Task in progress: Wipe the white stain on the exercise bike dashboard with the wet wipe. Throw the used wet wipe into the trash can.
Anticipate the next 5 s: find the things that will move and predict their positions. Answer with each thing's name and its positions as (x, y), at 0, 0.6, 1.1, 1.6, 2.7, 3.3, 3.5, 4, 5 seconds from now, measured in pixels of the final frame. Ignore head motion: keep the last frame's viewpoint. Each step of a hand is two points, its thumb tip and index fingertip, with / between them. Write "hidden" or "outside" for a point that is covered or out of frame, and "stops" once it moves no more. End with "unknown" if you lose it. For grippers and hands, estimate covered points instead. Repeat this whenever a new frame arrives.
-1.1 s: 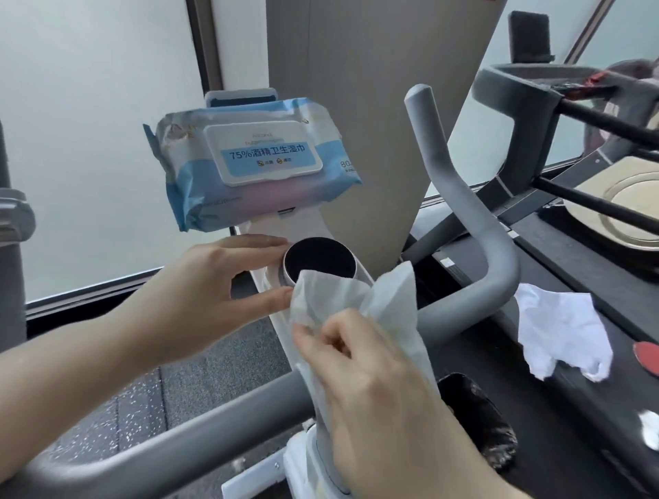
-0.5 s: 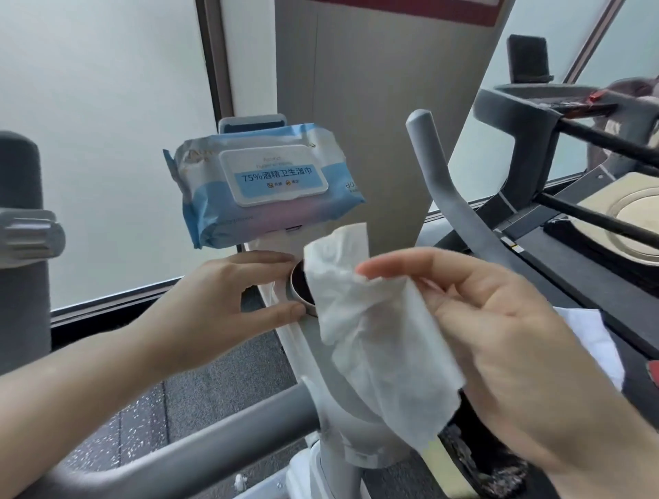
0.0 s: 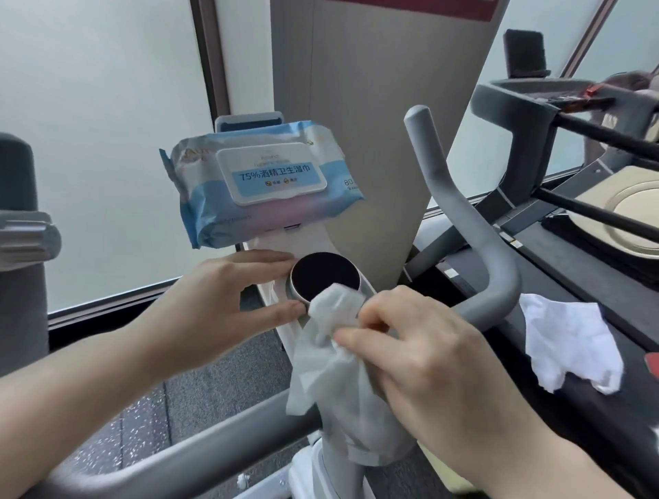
white wet wipe: (338, 365) (314, 358) (263, 270) (333, 264) (334, 259) (291, 346) (327, 368) (342, 404) hidden
left hand: (309, 316)/(311, 263) (311, 343)/(312, 252) (300, 362)/(298, 249) (305, 361)/(306, 241) (314, 350)/(321, 244) (279, 357)/(295, 251) (260, 422)/(283, 329) (283, 465)/(276, 362) unknown
right hand: (380, 338)/(350, 335) (330, 341)/(307, 341) (265, 336)/(277, 325) (343, 242)/(348, 261) (363, 266)/(319, 253) (330, 377)/(300, 344) (378, 379)/(338, 348) (394, 442)/(360, 390) unknown

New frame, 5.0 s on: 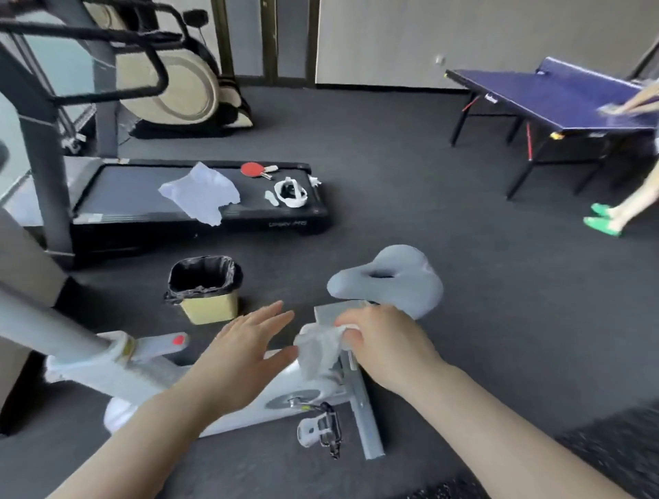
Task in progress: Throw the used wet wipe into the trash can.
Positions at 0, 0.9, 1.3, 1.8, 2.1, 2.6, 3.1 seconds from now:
white wet wipe: (320, 348) (535, 264) (485, 207) (408, 170) (353, 174) (285, 171) (210, 197)
left hand: (302, 343)/(299, 301) (532, 254)/(513, 235) (483, 201)/(464, 191) (400, 174)/(380, 175) (350, 187)/(333, 192) (277, 174)/(264, 180) (216, 172)/(203, 179)
right hand: (353, 326)/(353, 343) (562, 248)/(544, 252) (500, 192)/(488, 198) (411, 153)/(406, 162) (352, 158)/(344, 163) (284, 161)/(285, 165) (217, 190)/(209, 194)

